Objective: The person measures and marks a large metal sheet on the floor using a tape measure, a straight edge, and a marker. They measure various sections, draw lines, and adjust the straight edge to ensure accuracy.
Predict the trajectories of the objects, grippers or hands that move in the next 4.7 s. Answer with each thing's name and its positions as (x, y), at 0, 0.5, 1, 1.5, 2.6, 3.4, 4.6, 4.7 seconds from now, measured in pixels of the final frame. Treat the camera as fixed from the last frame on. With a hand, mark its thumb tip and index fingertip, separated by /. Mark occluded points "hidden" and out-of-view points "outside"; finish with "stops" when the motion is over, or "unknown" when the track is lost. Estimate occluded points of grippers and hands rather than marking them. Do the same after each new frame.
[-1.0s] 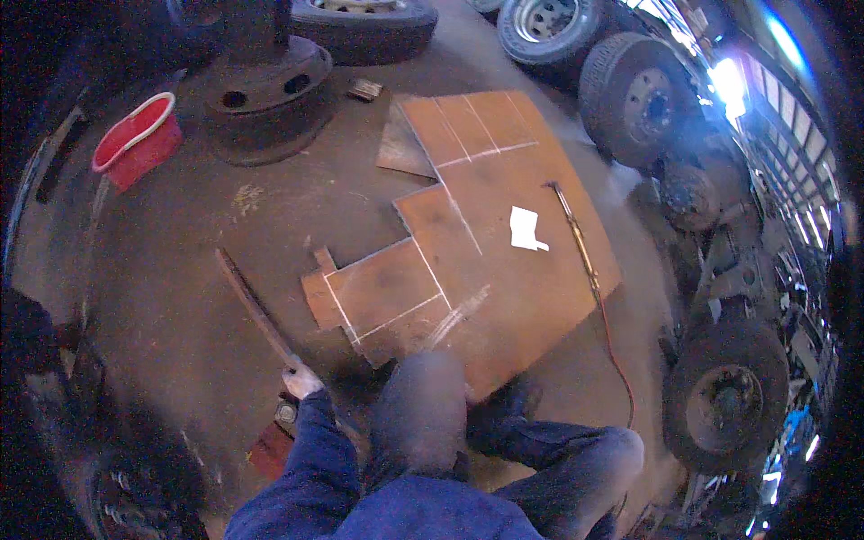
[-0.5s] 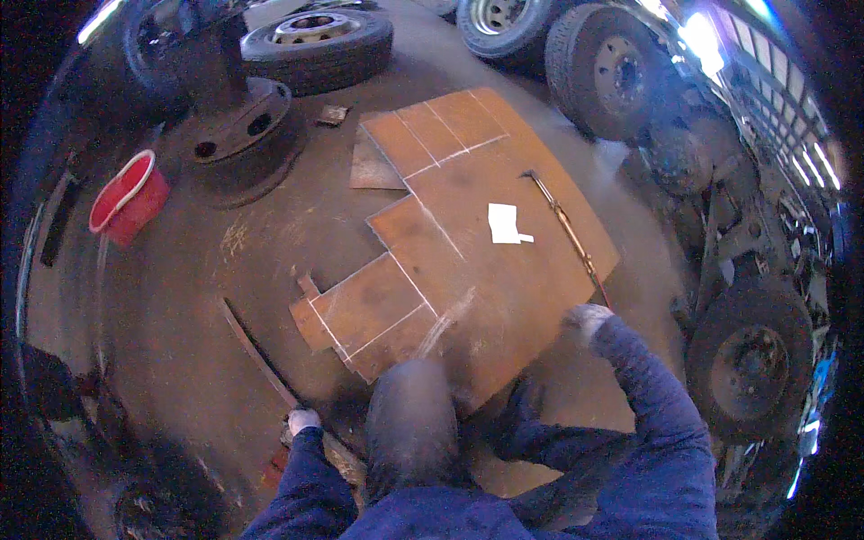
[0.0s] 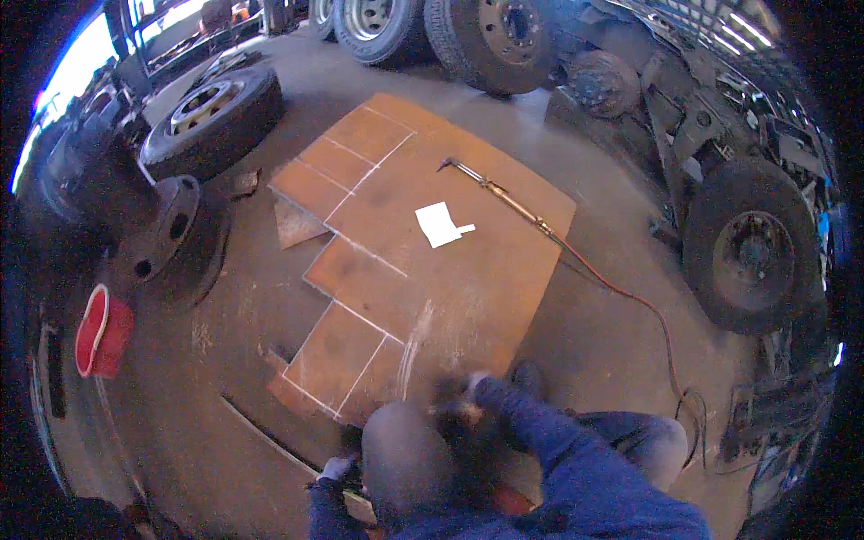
brass cutting torch with hose: (502, 196) (502, 196) (502, 196) (502, 196) (502, 196) (483, 218) (480, 217) (480, 209)
left hand: (351, 467)/(350, 460) (338, 447)/(334, 453) (262, 476)/(250, 474) (329, 511)/(304, 500) outside (337, 303)/(328, 300) (413, 231)/(406, 223) (433, 221)/(427, 212)
right hand: (464, 398)/(463, 389) (410, 448)/(407, 441) (620, 294)/(621, 293) (605, 284)/(605, 280) (481, 268)/(480, 264) (527, 246)/(528, 245) (499, 248)/(502, 241) (500, 241)/(504, 233)

